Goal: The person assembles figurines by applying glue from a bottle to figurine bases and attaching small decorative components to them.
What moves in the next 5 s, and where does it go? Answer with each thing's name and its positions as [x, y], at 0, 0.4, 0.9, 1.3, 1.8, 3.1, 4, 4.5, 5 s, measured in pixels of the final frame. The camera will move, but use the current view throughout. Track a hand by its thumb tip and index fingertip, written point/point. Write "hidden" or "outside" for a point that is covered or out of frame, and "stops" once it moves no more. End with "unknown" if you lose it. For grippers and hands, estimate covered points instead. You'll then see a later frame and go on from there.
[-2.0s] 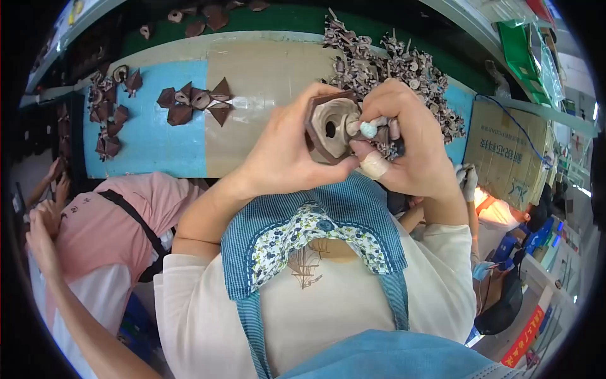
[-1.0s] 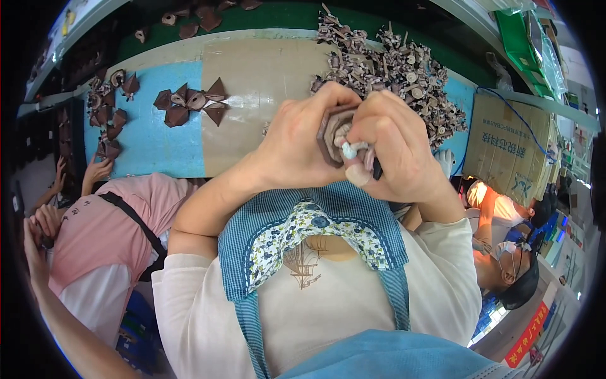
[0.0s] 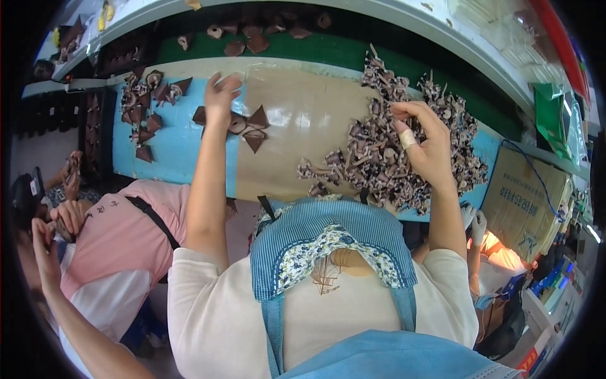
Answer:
brown faceted figurine base: [257, 43] [258, 42] [323, 110] [362, 188] [363, 199] [338, 145] [342, 170] [351, 195] [368, 210]
small pink and grey figure: hidden hidden hidden hidden hidden hidden [389, 170] [392, 185] [393, 211]
small white glue bottle: hidden outside [419, 57] [430, 203] [421, 216] hidden hidden hidden hidden
left hand: [233, 75]/[224, 72] [268, 50]/[249, 43] [308, 109]/[333, 94] [375, 219]/[371, 154] [379, 223]/[370, 164] [365, 147]/[312, 127] [374, 195]/[353, 140] [379, 202]/[375, 171] [374, 228]/[377, 168]
right hand: [401, 126]/[398, 106] [414, 22]/outside [410, 67]/[405, 42] [423, 211]/[436, 189] [418, 224]/[426, 209] [347, 131]/[350, 118] [391, 184]/[386, 156] [388, 194]/[387, 171] [390, 218]/[396, 210]

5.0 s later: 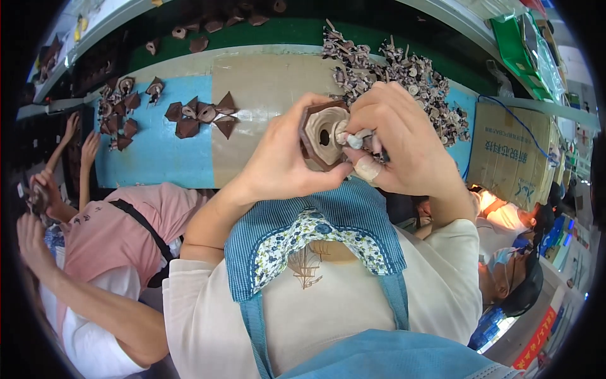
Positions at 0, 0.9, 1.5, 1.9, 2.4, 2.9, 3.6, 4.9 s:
brown faceted figurine base: [327, 135] [324, 136] [127, 102] hidden hidden hidden hidden hidden
brown faceted figurine base: hidden hidden hidden [240, 26] [302, 100] [318, 130] [276, 102] [269, 58]
small pink and grey figure: [359, 139] [329, 134] hidden hidden hidden hidden hidden hidden
small white glue bottle: hidden hidden outside outside [382, 75] [385, 135] outside hidden
left hand: [346, 168]/[335, 105] [306, 155]/[341, 134] [230, 38]/[214, 37] [243, 32]/[236, 27] [321, 126]/[312, 76] [342, 168]/[333, 106] [295, 127]/[274, 77] [307, 83]/[239, 43]
right hand: [360, 152]/[359, 133] [357, 121]/[325, 111] [355, 30]/[347, 15] outside [381, 87]/[376, 53] [392, 148]/[388, 122] outside [336, 75]/[341, 66]

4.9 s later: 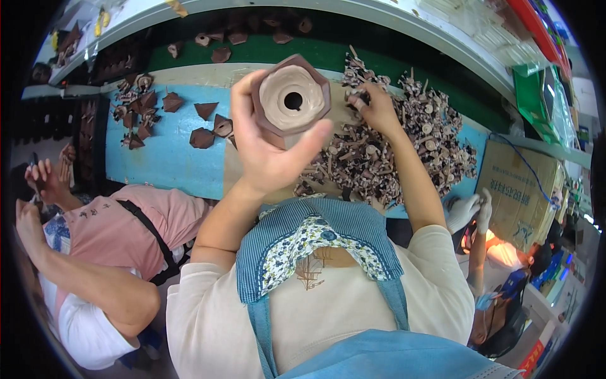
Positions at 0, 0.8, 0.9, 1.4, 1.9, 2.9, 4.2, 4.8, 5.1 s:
brown faceted figurine base: [292, 97] [330, 175] [333, 164] [347, 185] [352, 191] [168, 106] stops
brown faceted figurine base: hidden hidden hidden hidden hidden [282, 27] [331, 149] [335, 185] [326, 169]
small pink and grey figure: [359, 99] [384, 165] [396, 163] [366, 202] hidden hidden hidden hidden hidden
small white glue bottle: hidden hidden hidden hidden hidden outside [404, 145] [395, 189] [398, 173]
left hand: [327, 130]/[264, 83] [359, 191]/[344, 141] [358, 204]/[342, 133] [363, 218]/[362, 157] [362, 229]/[371, 175] [188, 71]/[194, 70] [332, 179]/[342, 123] [350, 216]/[353, 145] [345, 204]/[345, 141]
right hand: [353, 105]/[360, 96] [383, 170]/[377, 149] [394, 175]/[394, 149] [375, 202]/[378, 194] [371, 215]/[372, 207] outside [397, 157]/[402, 129] [394, 200]/[398, 180] [392, 186]/[395, 166]

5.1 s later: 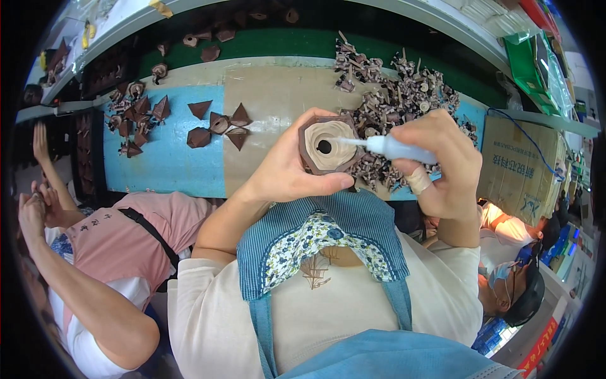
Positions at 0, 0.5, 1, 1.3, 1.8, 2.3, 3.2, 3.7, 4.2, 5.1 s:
brown faceted figurine base: [328, 146] [270, 97] [290, 79] [295, 71] [277, 75] [340, 138] [358, 169] [376, 159] [369, 150] [185, 85]
small pink and grey figure: hidden hidden hidden hidden [351, 79] [398, 134] [378, 177] [384, 147] [376, 144] [183, 89]
left hand: [349, 185]/[344, 122] [294, 136]/[267, 84] [311, 101]/[272, 61] [330, 88]/[267, 63] [311, 112]/[264, 61] [356, 169]/[340, 114] [369, 194]/[369, 135] [379, 194]/[383, 147] [373, 176]/[368, 122] [224, 63]/[207, 52]
right hand: [397, 164]/[398, 141] outside [341, 80]/[326, 66] [341, 95]/[334, 88] [353, 88]/[354, 77] [405, 142]/[389, 115] [372, 181]/[375, 165] [379, 159]/[372, 132] [377, 134]/[363, 102] [374, 46]/[377, 38]

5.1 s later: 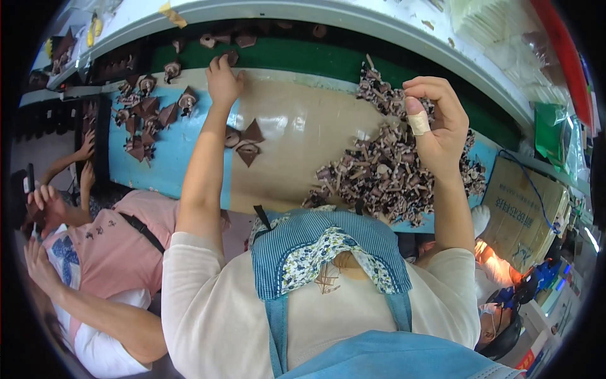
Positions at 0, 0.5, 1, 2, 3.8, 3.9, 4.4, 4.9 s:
brown faceted figurine base: [230, 59] [245, 63] [343, 210] [364, 281] [374, 321] [350, 310] [372, 340] [405, 313]
small pink and grey figure: hidden hidden hidden hidden [369, 131] [378, 144] [367, 195] [373, 172]
small white glue bottle: hidden outside [435, 149] [413, 261] hidden hidden hidden hidden
left hand: [240, 70]/[224, 57] [230, 57]/[245, 59] [332, 191]/[346, 145] [366, 261]/[372, 202] [381, 187]/[307, 213] [374, 195]/[292, 199] [360, 235]/[352, 201] [372, 218]/[364, 187]
right hand: [407, 100]/[412, 93] outside [427, 154]/[432, 122] [402, 260]/[418, 248] [365, 147]/[370, 130] [372, 170]/[377, 147] [401, 228]/[379, 183] [381, 215]/[394, 188]

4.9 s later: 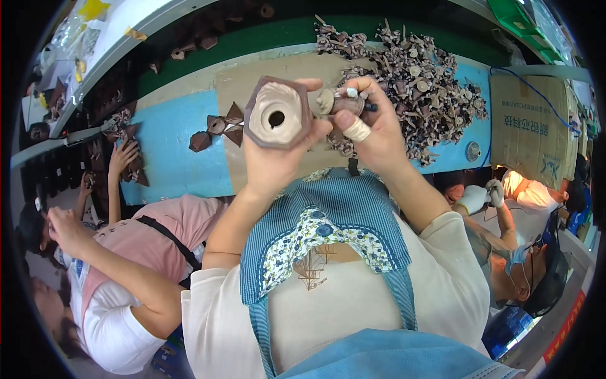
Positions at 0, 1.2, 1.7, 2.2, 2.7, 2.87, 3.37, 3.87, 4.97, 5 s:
brown faceted figurine base: [277, 114] [206, 142] [249, 132] [229, 124] [133, 86] stops
brown faceted figurine base: [234, 113] [234, 113] [234, 113] [234, 113] [234, 113] [231, 110] [245, 75] [221, 59] [283, 104] [283, 104]
small pink and grey figure: [343, 103] [349, 134] [353, 120] [331, 133] [159, 116] hidden hidden hidden hidden hidden
small white glue bottle: hidden hidden hidden hidden hidden hidden hidden outside [343, 92] [343, 92]
left hand: [323, 120]/[305, 93] [334, 160]/[317, 96] [345, 169]/[336, 109] [331, 163]/[322, 114] [215, 113]/[204, 109] [237, 119]/[233, 103] [250, 75]/[256, 63] [211, 74]/[241, 50] [322, 136]/[302, 78] [322, 137]/[302, 79]
right hand: [336, 118]/[345, 91] [331, 144]/[315, 126] [344, 145]/[324, 111] [320, 143]/[309, 125] [317, 66]/[303, 46] [315, 49]/[306, 36] [284, 78]/[255, 47] outside [361, 109]/[345, 77] [361, 110]/[345, 78]

